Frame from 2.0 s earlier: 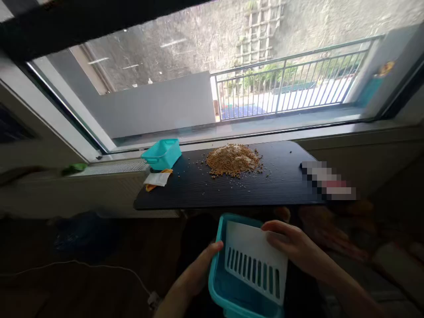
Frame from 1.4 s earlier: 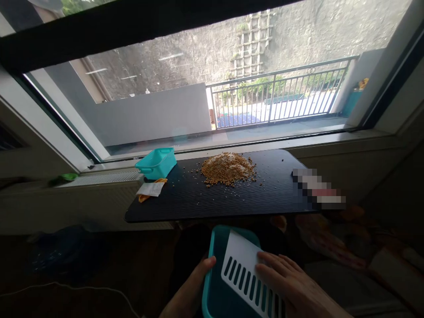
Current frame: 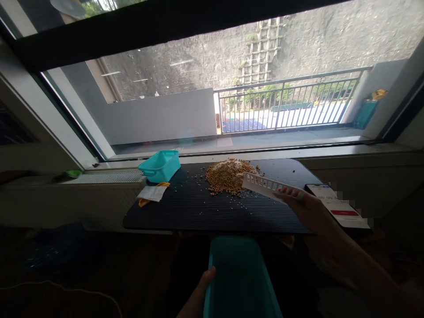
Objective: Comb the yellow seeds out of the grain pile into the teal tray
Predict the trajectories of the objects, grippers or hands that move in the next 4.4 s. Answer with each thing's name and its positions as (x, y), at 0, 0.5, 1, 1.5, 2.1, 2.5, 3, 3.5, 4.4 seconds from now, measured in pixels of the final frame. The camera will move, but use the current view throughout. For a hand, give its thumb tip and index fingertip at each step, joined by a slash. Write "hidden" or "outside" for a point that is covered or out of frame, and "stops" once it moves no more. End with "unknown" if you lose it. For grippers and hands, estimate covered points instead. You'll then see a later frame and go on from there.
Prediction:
teal plastic tray: (240, 281) (237, 276) (240, 268) (230, 264) (232, 262) (232, 263) (232, 263) (231, 264) (216, 261)
white slotted plastic comb: (272, 188) (264, 191) (265, 194) (263, 193) (263, 194) (258, 204) (266, 215) (246, 201) (221, 183)
left hand: (196, 280)/(206, 257) (207, 260)/(223, 261) (213, 253)/(217, 245) (204, 251)/(216, 250) (211, 261)/(213, 253) (213, 263)/(216, 255) (213, 262)/(219, 256) (213, 263)/(215, 255) (200, 261)/(203, 256)
right hand: (282, 194)/(277, 191) (273, 197)/(270, 193) (272, 200)/(271, 198) (270, 199)/(269, 195) (270, 202)/(268, 198) (269, 211)/(265, 206) (277, 225)/(271, 219) unknown

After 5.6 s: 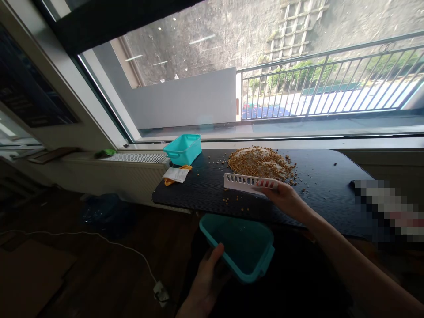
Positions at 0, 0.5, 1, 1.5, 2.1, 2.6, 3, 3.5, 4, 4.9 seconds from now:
teal plastic tray: (237, 244) (235, 244) (221, 242) (220, 236) (208, 234) (201, 234) (197, 232) (198, 235) (216, 242) (219, 238)
white slotted plastic comb: (249, 185) (249, 194) (266, 201) (255, 203) (218, 201) (207, 165) (208, 181) (236, 143) (225, 146) (216, 157)
left hand: (220, 243)/(225, 241) (219, 243)/(223, 241) (208, 243)/(212, 241) (205, 239)/(211, 237) (195, 238)/(200, 236) (187, 238)/(192, 235) (182, 238)/(188, 234) (183, 239)/(187, 236) (196, 245)/(197, 242) (202, 238)/(203, 234)
right hand: (259, 187)/(255, 186) (261, 196)/(256, 194) (279, 209)/(272, 204) (266, 214)/(260, 208) (232, 206)/(227, 204) (216, 166)/(215, 166) (218, 179)/(216, 179) (240, 146)/(241, 147) (236, 146)/(231, 146) (220, 155)/(218, 159)

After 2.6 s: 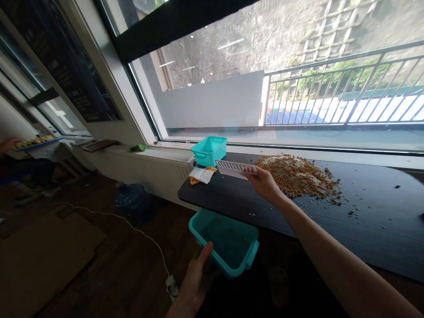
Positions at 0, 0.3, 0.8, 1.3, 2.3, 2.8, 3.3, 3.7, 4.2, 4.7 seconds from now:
teal plastic tray: (224, 239) (219, 237) (220, 240) (238, 251) (241, 248) (247, 255) (259, 262) (257, 262) (257, 261) (241, 248)
white slotted plastic comb: (235, 170) (236, 186) (268, 150) (253, 151) (243, 162) (256, 172) (264, 182) (270, 179) (284, 190) (276, 198)
left hand: (210, 241)/(214, 239) (205, 240)/(209, 237) (206, 241)/(208, 239) (218, 250)/(216, 247) (224, 244)/(224, 240) (230, 251)/(229, 248) (236, 253)/(242, 254) (235, 250)/(239, 250) (237, 253)/(241, 253) (225, 246)/(231, 247)
right hand: (246, 172)/(243, 172) (248, 186)/(244, 185) (273, 153)/(273, 154) (266, 153)/(259, 152) (248, 160)/(245, 165) (262, 172)/(258, 176) (271, 183)/(265, 186) (285, 182)/(272, 180) (298, 196)/(290, 192) (290, 205)/(282, 200)

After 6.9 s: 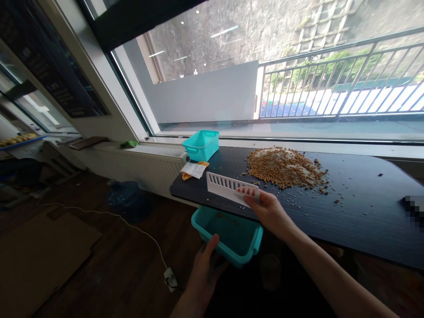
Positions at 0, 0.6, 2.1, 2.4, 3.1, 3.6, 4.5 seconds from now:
teal plastic tray: (227, 232) (248, 249) (253, 255) (253, 255) (249, 252) (249, 246) (243, 244)
white slotted plastic comb: (232, 188) (302, 187) (282, 177) (283, 181) (281, 184) (273, 198) (268, 231)
left hand: (217, 234)/(220, 232) (232, 248)/(234, 244) (236, 252)/(234, 244) (235, 252)/(234, 245) (233, 250)/(236, 247) (238, 249)/(240, 243) (222, 235)/(233, 238)
right hand: (243, 194)/(237, 190) (314, 196)/(306, 190) (292, 183)/(286, 180) (294, 187)/(287, 183) (297, 191)/(289, 187) (288, 206)/(279, 200) (285, 242)/(272, 233)

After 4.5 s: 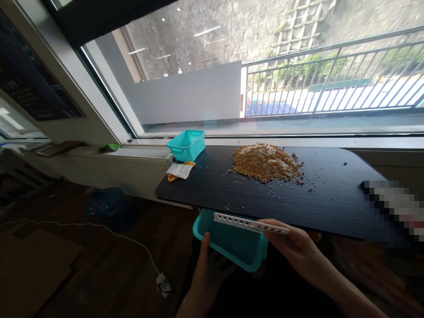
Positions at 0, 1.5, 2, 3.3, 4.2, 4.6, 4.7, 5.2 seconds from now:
teal plastic tray: (231, 238) (260, 252) (271, 256) (274, 256) (267, 255) (268, 256) (268, 257) (264, 255)
white slotted plastic comb: (250, 223) (301, 178) (304, 181) (323, 215) (335, 210) (340, 208) (319, 191) (291, 176)
left hand: (209, 232)/(221, 234) (233, 239)/(241, 244) (243, 242)/(253, 249) (247, 244)/(257, 248) (241, 243)/(249, 246) (242, 244)/(250, 248) (241, 244)/(250, 249) (238, 241)/(248, 248)
right hand: (265, 232)/(254, 225) (312, 184)/(306, 180) (316, 189)/(309, 185) (344, 226)/(332, 219) unknown

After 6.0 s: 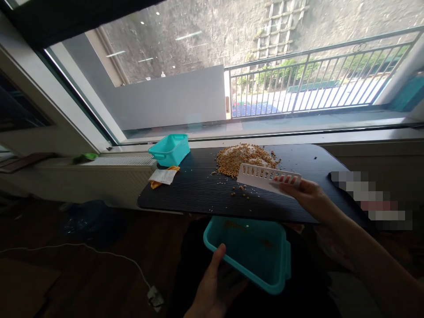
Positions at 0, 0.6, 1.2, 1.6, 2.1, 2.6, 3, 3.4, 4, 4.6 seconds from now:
teal plastic tray: (247, 251) (242, 251) (255, 247) (226, 239) (219, 239) (228, 254) (248, 259) (247, 258) (245, 256) (238, 252)
white slotted plastic comb: (268, 178) (262, 185) (272, 187) (269, 204) (229, 201) (293, 193) (283, 178) (280, 185) (275, 188) (270, 197)
left hand: (222, 244)/(233, 246) (217, 243)/(228, 246) (234, 245)/(239, 243) (211, 241)/(218, 241) (200, 240)/(211, 242) (204, 250)/(212, 250) (221, 247)/(233, 252) (220, 247)/(232, 252) (219, 245)/(232, 249) (214, 244)/(225, 247)
right hand: (280, 184)/(280, 186) (273, 191)/(271, 191) (285, 193)/(279, 189) (280, 214)/(273, 209) (241, 210)/(234, 205) (306, 205)/(301, 201) (295, 186)/(291, 184) (292, 189)/(288, 188) (288, 191)/(285, 191) (284, 203)/(275, 199)

